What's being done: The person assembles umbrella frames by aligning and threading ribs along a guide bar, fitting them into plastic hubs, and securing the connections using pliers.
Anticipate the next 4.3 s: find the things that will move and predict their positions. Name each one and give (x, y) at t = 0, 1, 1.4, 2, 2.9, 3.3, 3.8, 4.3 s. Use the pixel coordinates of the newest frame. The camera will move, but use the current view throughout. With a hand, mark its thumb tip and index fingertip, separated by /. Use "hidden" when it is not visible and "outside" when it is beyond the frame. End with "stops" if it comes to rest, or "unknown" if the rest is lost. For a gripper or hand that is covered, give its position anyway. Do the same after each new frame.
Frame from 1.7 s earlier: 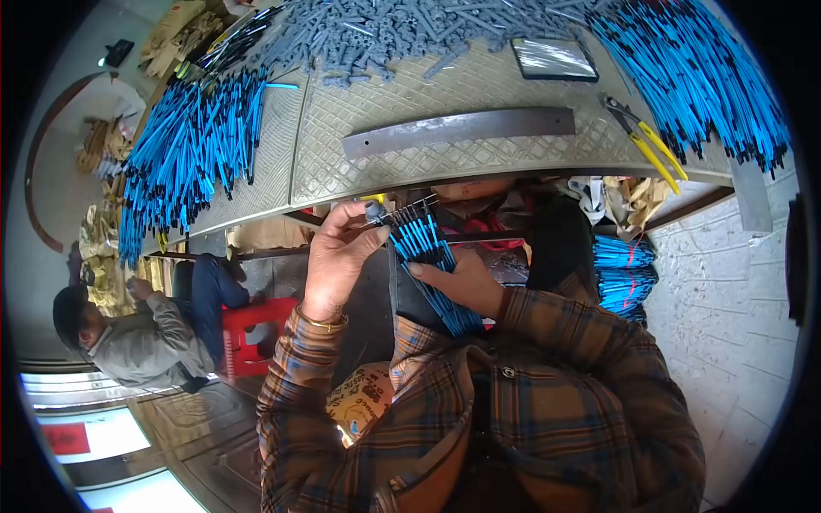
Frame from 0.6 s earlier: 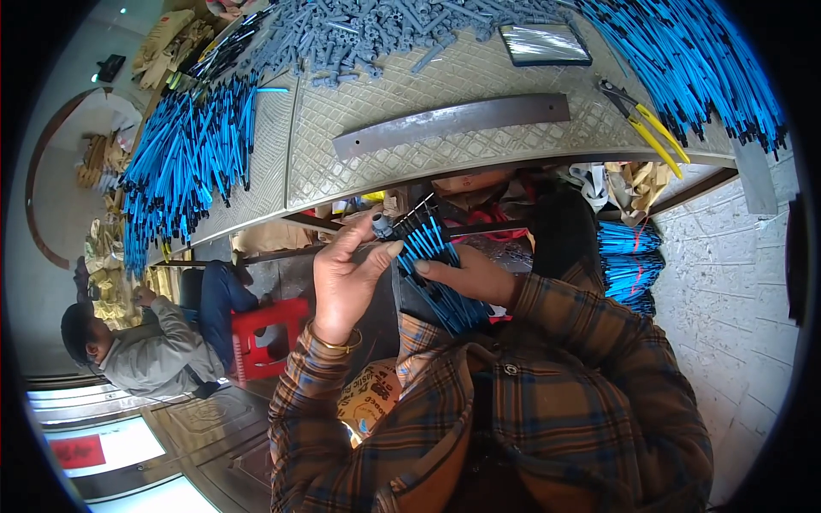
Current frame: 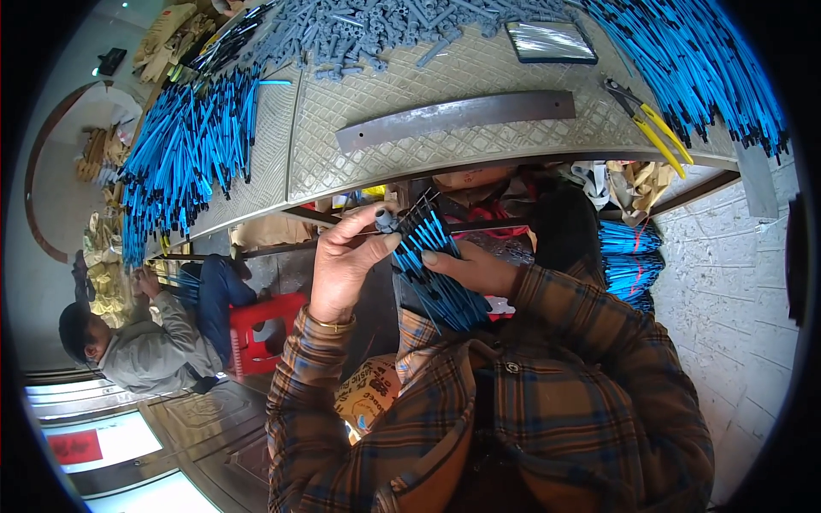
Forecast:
bundle of blue umbrella ribs: (434, 267) (436, 267) (440, 269) (444, 272) (451, 278) (465, 261) (462, 268) (454, 262)
gray plastic hub: (385, 221) (387, 219) (391, 216) (398, 218) (406, 227) (421, 203) (408, 213) (398, 208)
left hand: (396, 242)/(389, 204) (397, 244)/(392, 215) (407, 234)/(402, 215) (408, 242)/(405, 210) (422, 250)/(425, 223) (432, 230)/(445, 200) (427, 233)/(433, 207) (410, 227)/(416, 173)
right hand: (425, 256)/(418, 272) (424, 263)/(423, 276) (427, 264)/(431, 262) (430, 263)/(434, 245) (436, 275)/(426, 252) (453, 247)/(445, 234) (445, 255)/(434, 257) (443, 240)/(442, 240)

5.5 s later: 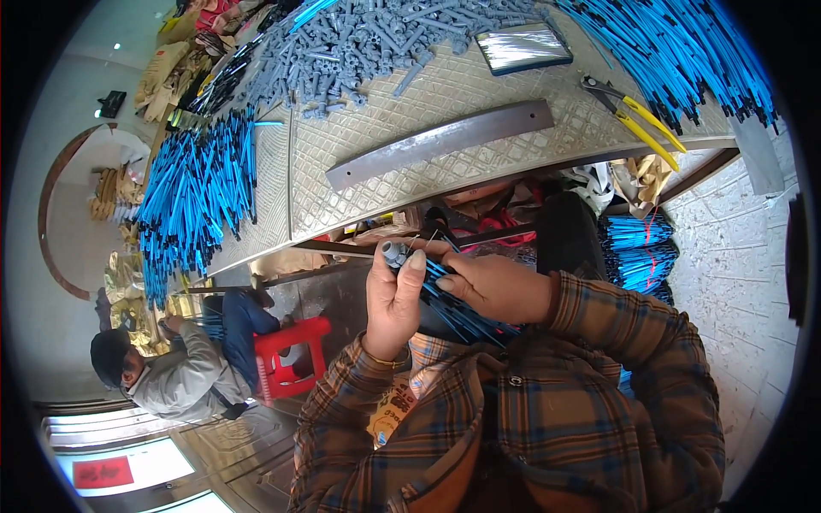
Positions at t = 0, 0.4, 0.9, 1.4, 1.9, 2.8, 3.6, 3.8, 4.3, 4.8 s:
bundle of blue umbrella ribs: (452, 298) (439, 299) (437, 302) (435, 315) (440, 318) (470, 290) (482, 307) (495, 310) (492, 304) (488, 306)
gray plastic hub: (395, 254) (382, 260) (375, 265) (377, 282) (361, 297) (437, 266) (457, 284) (473, 294) (469, 284) (466, 296)
yellow-handled pliers: (627, 113) (627, 113) (627, 113) (627, 113) (627, 113) (623, 104) (503, 237) (511, 238) (536, 274) (539, 289)
left hand: (416, 258)/(424, 243) (404, 261)/(415, 247) (385, 272)/(406, 250) (412, 276)/(399, 262) (389, 282)/(381, 286) (466, 259)/(454, 258) (488, 296)/(477, 281) (500, 307)/(492, 292) (491, 292)/(483, 280) (492, 311)/(483, 290)
right hand: (442, 287)/(450, 277) (442, 288)/(436, 269) (435, 291)/(435, 275) (440, 301)/(438, 286) (443, 288)/(428, 263) (637, 124)/(641, 110) (538, 229)/(524, 218) (538, 223)/(522, 218) (571, 300)/(561, 282) (563, 315)/(571, 316)

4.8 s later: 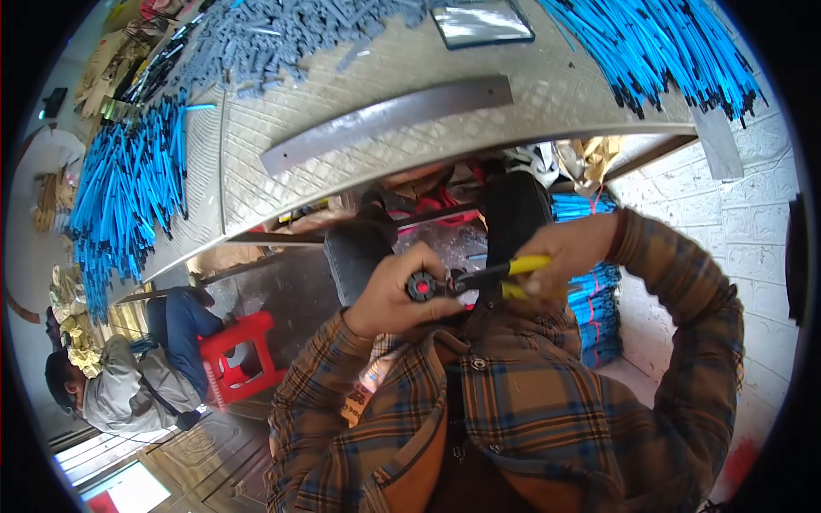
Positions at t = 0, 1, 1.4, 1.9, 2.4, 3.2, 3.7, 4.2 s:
bundle of blue umbrella ribs: (446, 295) (437, 291) (431, 290) (426, 287) (432, 292) (443, 302) (437, 300) (425, 294)
gray plastic hub: (422, 286) (418, 271) (413, 265) (395, 268) (398, 273) (414, 285) (409, 286) (397, 266)
yellow-handled pliers: (500, 274) (494, 283) (483, 269) (475, 272) (479, 263) (492, 290) (487, 292) (479, 263)
left hand: (451, 300)/(440, 279) (450, 293)/(439, 259) (446, 291)/(436, 256) (437, 295)/(424, 257) (441, 303)/(428, 259) (452, 313)/(454, 274) (448, 310)/(449, 278) (443, 279)/(437, 254)
right hand: (527, 301)/(533, 300) (524, 303)/(500, 277) (525, 297)/(498, 247) (514, 300)/(494, 268) (510, 314)/(486, 275) (522, 295)/(522, 306) (510, 304)/(499, 310) (495, 291)/(498, 266)

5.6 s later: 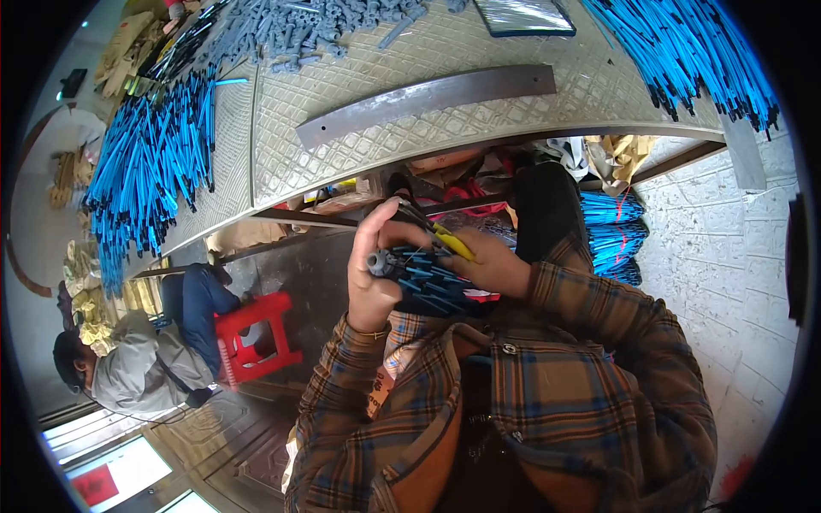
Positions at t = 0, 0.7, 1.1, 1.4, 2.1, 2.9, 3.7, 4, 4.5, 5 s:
bundle of blue umbrella ribs: (427, 278) (427, 269) (432, 272) (438, 272) (444, 275) (444, 274) (432, 281) (438, 274) (441, 271) (443, 268)
gray plastic hub: (380, 263) (395, 266) (394, 269) (403, 270) (412, 271) (412, 267) (383, 261) (396, 258) (402, 255) (408, 252)
yellow-handled pliers: (439, 235) (433, 241) (485, 246) (489, 268) (492, 265) (493, 261) (467, 264) (492, 247) (495, 250) (491, 264)
left hand: (399, 285)/(399, 204) (445, 273)/(432, 251) (445, 277)/(434, 254) (448, 276)/(442, 254) (452, 276)/(446, 254) (454, 275)/(446, 253) (438, 276)/(426, 256) (444, 273)/(435, 252) unknown
right hand: (443, 267)/(442, 245) (467, 276)/(451, 246) (515, 281)/(497, 267) (526, 293)/(511, 283) (528, 296)/(520, 282) (530, 293)/(527, 277) (475, 283)/(474, 282) (509, 268)/(512, 253) (526, 278)/(512, 255) (510, 290)/(511, 278)

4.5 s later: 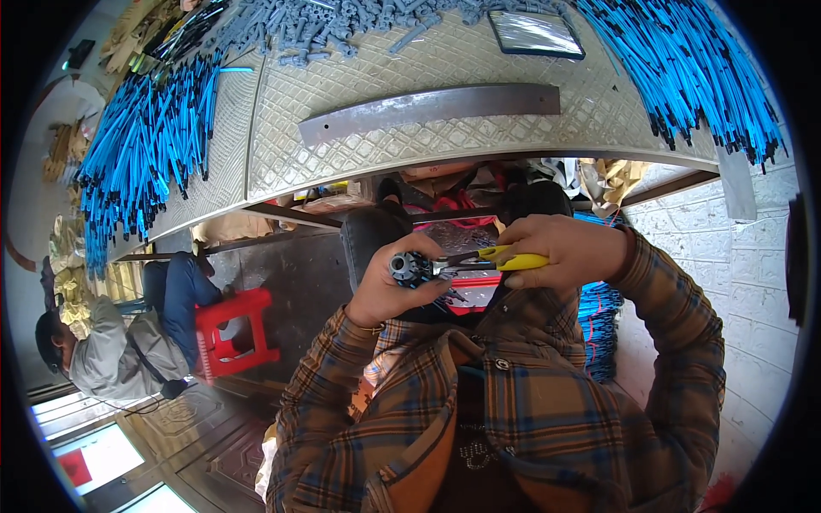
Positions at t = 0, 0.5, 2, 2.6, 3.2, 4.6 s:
bundle of blue umbrella ribs: (432, 278) (434, 274) (454, 283) (457, 284) (451, 274) (448, 281)
gray plastic hub: (394, 259) (400, 257) (464, 226) (455, 246) (441, 247) (423, 253)
yellow-handled pliers: (488, 260) (481, 273) (542, 248) (526, 285) (512, 294) (485, 297)
right hand: (516, 289)/(504, 267) (499, 300)/(500, 289) (559, 282)/(549, 279) (548, 301)/(521, 289) (532, 315)/(494, 305) (503, 317)/(492, 319)

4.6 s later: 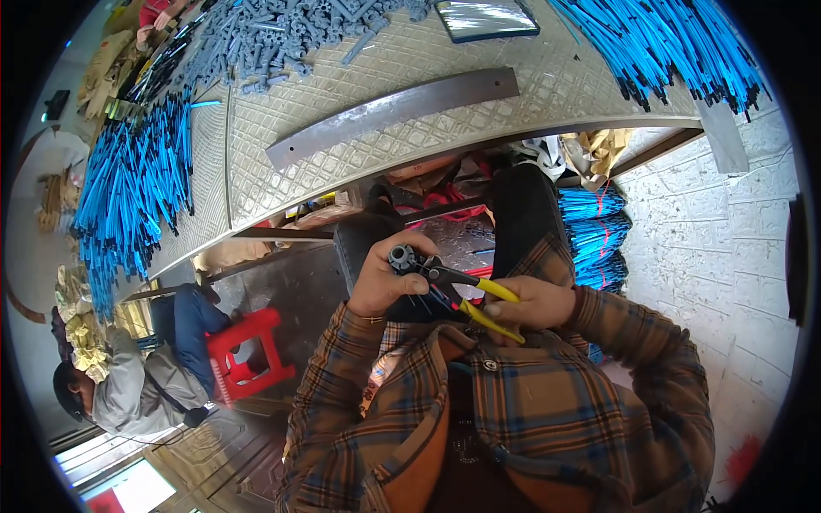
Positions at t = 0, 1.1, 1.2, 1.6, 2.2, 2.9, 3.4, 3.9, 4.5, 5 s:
bundle of blue umbrella ribs: (430, 282) (438, 290) (438, 290) (439, 290) (438, 290) (432, 288) (423, 278) (429, 284) (432, 272) (354, 253)
gray plastic hub: (402, 258) (408, 272) (409, 272) (408, 273) (406, 273) (397, 263) (363, 257) (381, 262) (370, 248) (255, 233)
yellow-handled pliers: (471, 292) (489, 283) (489, 282) (488, 282) (486, 281) (475, 267) (459, 254) (453, 261) (477, 240) (582, 77)
left hand: (430, 290)/(433, 250) (444, 307)/(449, 269) (444, 307)/(446, 270) (445, 307)/(449, 269) (446, 307)/(447, 271) (445, 284)/(437, 261) (416, 274)/(409, 240) (429, 276)/(422, 245) (415, 268)/(414, 232) (302, 247)/(304, 203)
right hand: (490, 310)/(481, 313) (516, 287)/(517, 307) (517, 288)/(519, 303) (514, 291)/(515, 304) (516, 298)/(507, 299) (498, 292)/(501, 280) (483, 281)/(493, 257) (484, 285)/(494, 264) (513, 272)/(514, 247) (605, 115)/(597, 89)

